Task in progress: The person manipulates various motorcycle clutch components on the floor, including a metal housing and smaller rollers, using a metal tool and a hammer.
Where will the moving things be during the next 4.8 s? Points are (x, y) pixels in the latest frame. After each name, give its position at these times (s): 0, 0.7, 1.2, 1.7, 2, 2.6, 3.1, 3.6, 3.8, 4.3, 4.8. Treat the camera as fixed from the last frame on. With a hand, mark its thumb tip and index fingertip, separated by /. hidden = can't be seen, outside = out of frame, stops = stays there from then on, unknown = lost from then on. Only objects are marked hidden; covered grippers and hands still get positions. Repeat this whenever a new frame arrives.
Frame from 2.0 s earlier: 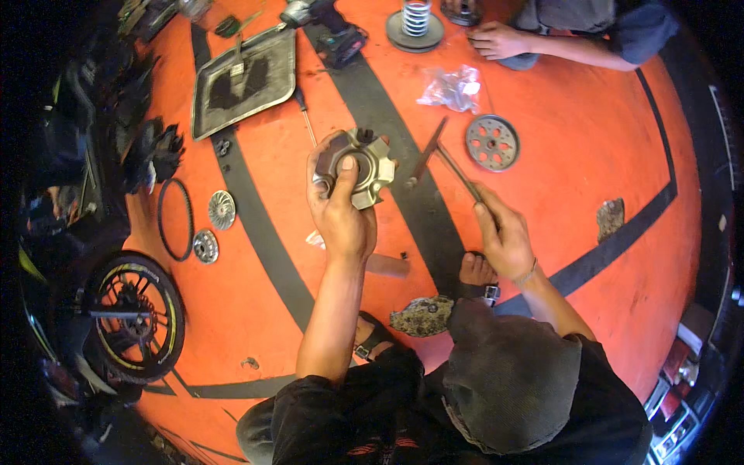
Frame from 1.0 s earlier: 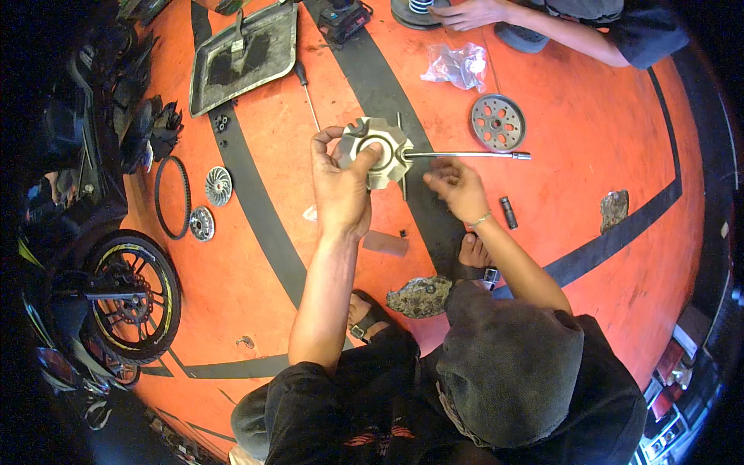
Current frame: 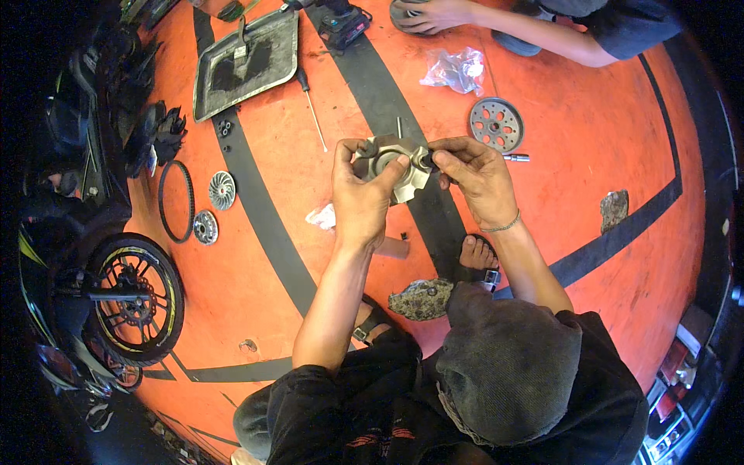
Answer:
silver variator ramp plate: (392, 167) (398, 173) (423, 171) (417, 160) (382, 140) (311, 139) (296, 142) (324, 143) (326, 142) (326, 137) (338, 138)
T-handle socket wrench: (511, 157) (511, 157) (511, 157) (511, 157) (511, 157) (461, 174) (413, 143) (403, 98) (421, 92) (442, 133) (520, 184)
small black slide piece: (427, 160) (430, 158) (444, 159) (437, 151) (404, 123) (327, 108) (315, 110) (345, 111) (348, 113) hidden hidden
left hand: (403, 156)/(375, 148) (408, 164)/(393, 141) (430, 161)/(411, 146) (427, 158)/(410, 142) (385, 137)/(370, 125) (314, 131)/(292, 130) (306, 134)/(280, 137) (336, 138)/(313, 137) (337, 137)/(315, 136) (321, 127)/(303, 106) (298, 129)/(320, 109)
right hand: (437, 155)/(431, 149) (436, 154)/(431, 146) (451, 157)/(449, 152) (448, 155)/(447, 149) (470, 162)/(470, 144) (479, 168)/(480, 157) (449, 174)/(443, 158) (462, 168)/(452, 136) (460, 172)/(449, 139) (464, 159)/(462, 143) (433, 220)/(426, 202)

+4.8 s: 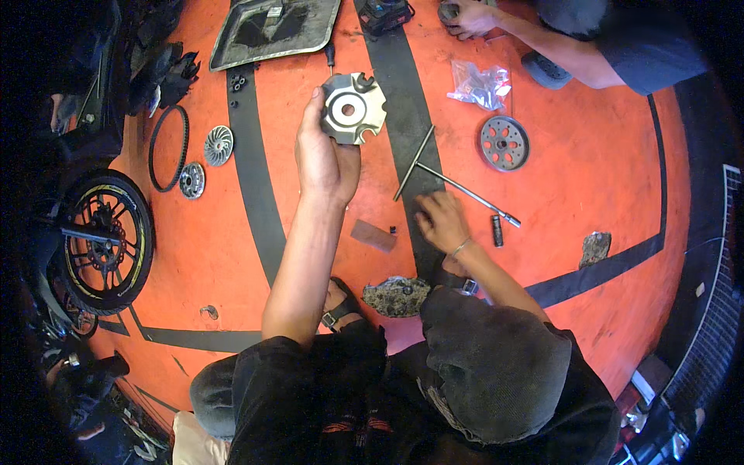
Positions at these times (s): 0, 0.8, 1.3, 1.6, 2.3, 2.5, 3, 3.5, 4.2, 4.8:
silver variator ramp plate: (351, 109) (391, 111) (379, 121) (395, 122) (394, 146) (396, 146) (395, 144) (394, 140) (303, 89) (193, 157)
T-handle socket wrench: (456, 186) (456, 186) (456, 186) (456, 186) (456, 186) (456, 186) (456, 186) (456, 186) (454, 185) (425, 165)
small black slide piece: (393, 229) (447, 153) (408, 161) (428, 155) (435, 153) (433, 156) (434, 145) (435, 134) (340, 73) (210, 127)
left hand: (312, 90)/(340, 76) (351, 101)/(377, 77) (373, 115)/(359, 91) (404, 125)/(373, 94) (411, 144)/(397, 130) (413, 144)/(400, 127) (416, 144)/(400, 119) (417, 132)/(393, 119) (322, 82)/(294, 69) (200, 143)/(176, 140)
right hand: (420, 217)/(418, 198) (449, 167)/(440, 139) (416, 175)/(407, 152) (427, 169)/(417, 149) (438, 164)/(435, 141) (435, 170)/(435, 148) (442, 159)/(441, 149) (441, 146)/(441, 140) (449, 196)/(451, 176) (440, 183)/(435, 164)

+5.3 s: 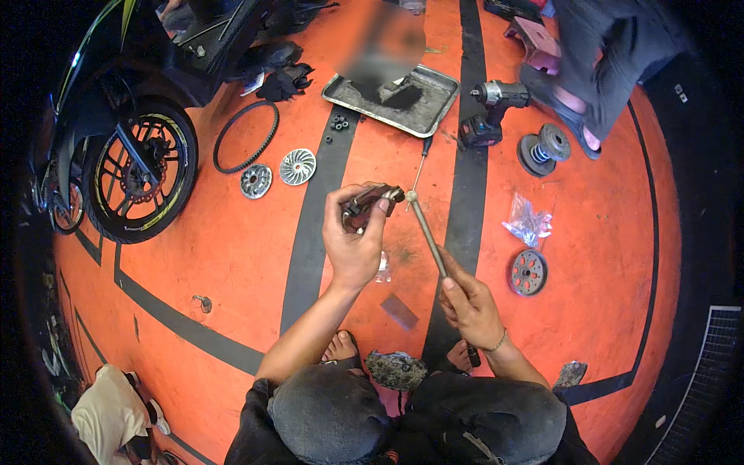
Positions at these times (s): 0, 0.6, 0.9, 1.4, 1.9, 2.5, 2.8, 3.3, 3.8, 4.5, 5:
silver variator ramp plate: (370, 205) (367, 212) (361, 216) (346, 219) (334, 225) (377, 287) (414, 303) (473, 276) stops
T-handle socket wrench: (437, 256) (436, 256) (433, 257) (436, 253) (424, 259) (461, 298) stops
small black slide piece: (396, 194) (395, 203) (389, 205) (374, 210) hidden hidden hidden hidden hidden hidden hidden
small plastic packet with label: (382, 267) (382, 267) (382, 267) (382, 267) (382, 267) (382, 267) (382, 267) (382, 267) (382, 267) (383, 295) (389, 311)
left hand: (385, 202)/(364, 189) (382, 209)/(361, 195) (379, 212)/(355, 199) (361, 213)/(338, 199) (343, 217)/(332, 204) (367, 268)/(381, 270) (390, 296)/(394, 290) (390, 322)/(393, 316) (375, 317)/(375, 303) (363, 279)/(363, 261) (373, 307)/(372, 299)
right hand: (443, 283)/(440, 249) (447, 275)/(441, 248) (441, 276)/(432, 249) (438, 276)/(431, 247) (426, 280)/(423, 253) (428, 297)/(435, 286) (420, 298)/(417, 293) (480, 284)/(491, 274) (459, 283)/(463, 278) (412, 310)/(414, 299) (386, 321)/(387, 312)

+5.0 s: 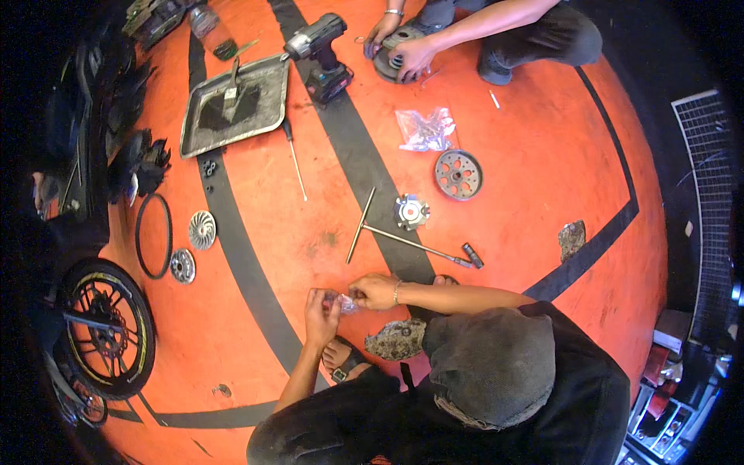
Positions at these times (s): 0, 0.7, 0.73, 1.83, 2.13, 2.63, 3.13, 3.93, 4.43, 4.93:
small plastic packet with label: (342, 302) (387, 150) (373, 164) (361, 319) (344, 304) (339, 328) (357, 292) (357, 274) (378, 281) (368, 273)
larger clear plastic bag: (425, 129) (391, 133) (373, 145) (354, 337) (344, 326) (346, 359) (356, 320) (350, 303) stops
left hand: (339, 301)/(334, 294) (331, 289)/(328, 284) (324, 288)/(322, 284) (348, 318)/(346, 315) (329, 298)/(333, 303) (333, 306)/(335, 308) (368, 325)/(355, 285) (364, 312)/(347, 279) (357, 308)/(343, 287) (345, 303)/(339, 299)
right hand: (360, 304)/(356, 296) (391, 168)/(394, 156) (381, 180)/(383, 167) (356, 305)/(341, 293) (352, 317)/(339, 294) (383, 341)/(362, 330) (379, 317)/(368, 308) (368, 287)/(367, 268) (368, 281)/(372, 263) (360, 285)/(364, 267)

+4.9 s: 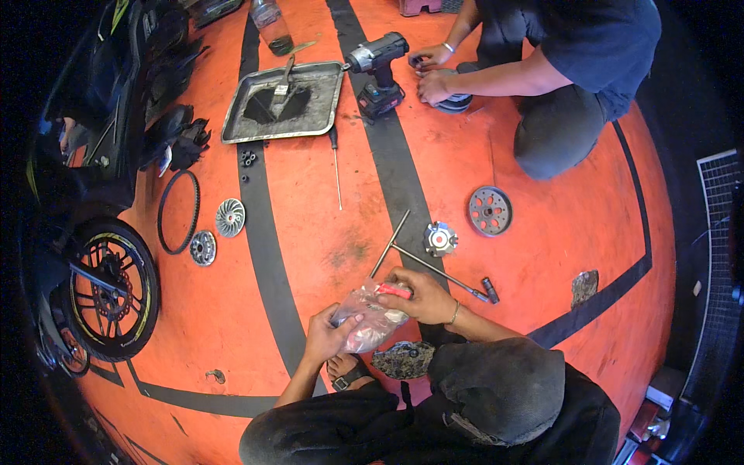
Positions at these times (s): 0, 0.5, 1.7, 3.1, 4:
small plastic packet with label: (389, 292) (368, 300) hidden hidden hidden
larger clear plastic bag: (367, 317) (352, 309) (301, 323) (340, 325) (334, 326)
brown sandpaper strip: hidden hidden (398, 312) (361, 318) (345, 308)
left hand: (360, 316)/(355, 311) (334, 305)/(330, 305) (316, 309)/(305, 325) (349, 325)/(338, 319) (341, 324)/(333, 319)
right hand: (381, 303)/(387, 286) (371, 309)/(372, 288) (416, 314)/(409, 294) (487, 290)/(493, 275) (464, 303)/(466, 294)

